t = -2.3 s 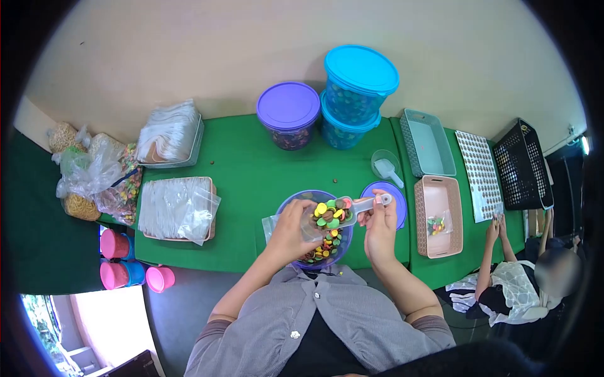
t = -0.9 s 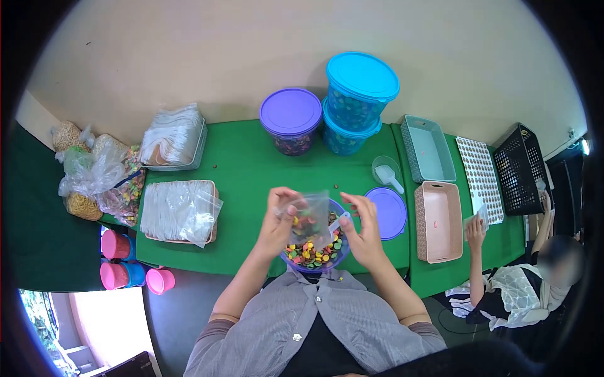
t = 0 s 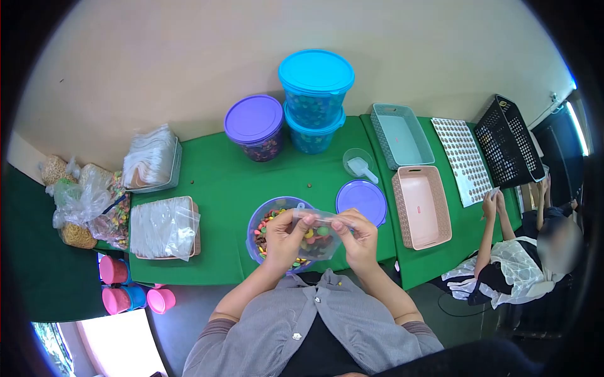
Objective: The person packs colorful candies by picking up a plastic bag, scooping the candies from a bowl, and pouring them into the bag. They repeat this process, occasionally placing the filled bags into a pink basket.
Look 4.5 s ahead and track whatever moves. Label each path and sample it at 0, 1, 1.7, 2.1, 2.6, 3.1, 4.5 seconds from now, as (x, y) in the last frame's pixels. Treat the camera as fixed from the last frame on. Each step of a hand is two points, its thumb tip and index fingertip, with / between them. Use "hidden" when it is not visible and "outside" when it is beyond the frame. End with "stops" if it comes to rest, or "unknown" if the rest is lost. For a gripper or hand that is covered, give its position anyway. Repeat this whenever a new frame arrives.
small clear zip bag: (316, 237) (401, 209) (409, 215) (414, 218) stops
small clear zip bag: hidden hidden (190, 230) (216, 220) (223, 235) (234, 223) (200, 229)
left hand: (311, 218)/(316, 218) (321, 209)/(323, 190) (205, 245)/(188, 233) (210, 232)/(209, 227) (238, 236)/(219, 216) (259, 243)/(247, 212) (196, 218)/(187, 215)
right hand: (334, 223)/(330, 223) (425, 192)/(417, 188) (418, 206)/(434, 213) (287, 205)/(291, 185) (248, 232)/(252, 220) (249, 245)/(254, 236) (300, 199)/(306, 181)

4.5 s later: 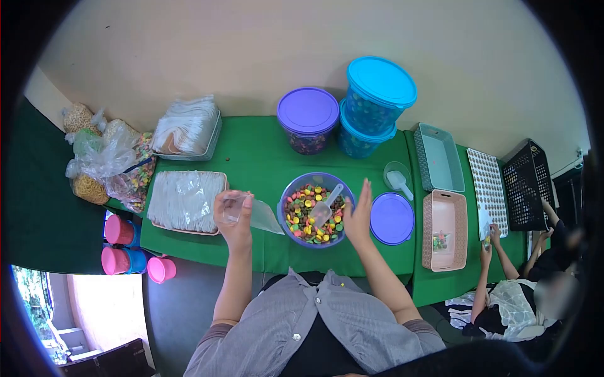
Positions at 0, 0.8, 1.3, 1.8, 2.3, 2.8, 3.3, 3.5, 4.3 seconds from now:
clear plastic scoop: (324, 208) (314, 198) (318, 203) (317, 202) (320, 202) (366, 187) (363, 190) (356, 186) (347, 184)
small clear zip bag: (249, 212) (271, 211) (273, 215) (268, 211) (253, 202) (289, 192) (309, 201) (310, 201) (308, 196)
left hand: (248, 200)/(237, 194) (283, 208)/(272, 201) (289, 211)/(279, 204) (279, 207)/(268, 201) (264, 197)/(252, 191) (305, 191)/(289, 173) (339, 218)/(333, 185) (343, 218)/(336, 185) (340, 207)/(335, 179)
right hand: (347, 200)/(356, 184) (319, 192)/(318, 190) (319, 206)/(322, 204) (322, 194)/(320, 193) (336, 193)/(331, 193) (395, 185)/(388, 181) (391, 182)/(386, 178) (372, 178)/(371, 173) (356, 183)/(360, 174)

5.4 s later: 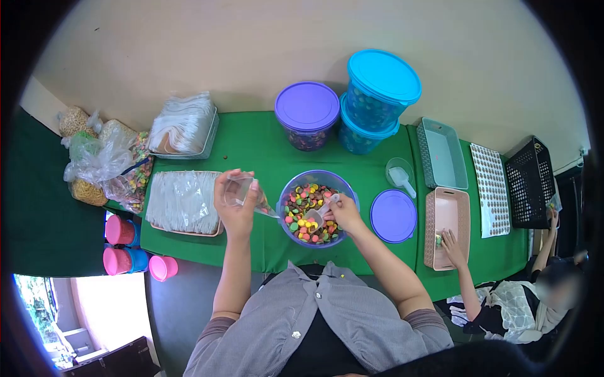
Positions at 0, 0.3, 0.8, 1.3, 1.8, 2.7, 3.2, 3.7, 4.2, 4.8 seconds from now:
clear plastic scoop: (320, 213) (336, 194) (346, 195) (345, 193) (342, 211) stops
small clear zip bag: (249, 197) (255, 196) (292, 212) (305, 210) (261, 213) (261, 226) (307, 233) (335, 241) (340, 244) (346, 230)
left hand: (254, 184)/(237, 171) (270, 190)/(257, 176) (318, 221)/(311, 194) (320, 220)/(307, 190) (251, 202)/(238, 180) (250, 214)/(241, 195) (295, 221)/(311, 205) (330, 229)/(331, 226) (331, 228)/(333, 222) (340, 225)/(347, 217)
right hand: (327, 199)/(326, 200) (353, 180)/(349, 183) (371, 183)/(366, 178) (380, 180)/(371, 178) (362, 210)/(369, 201) (321, 268)/(319, 262) (327, 226)/(326, 212) (338, 234)/(338, 227) (354, 234)/(350, 230) (359, 216)/(368, 199)

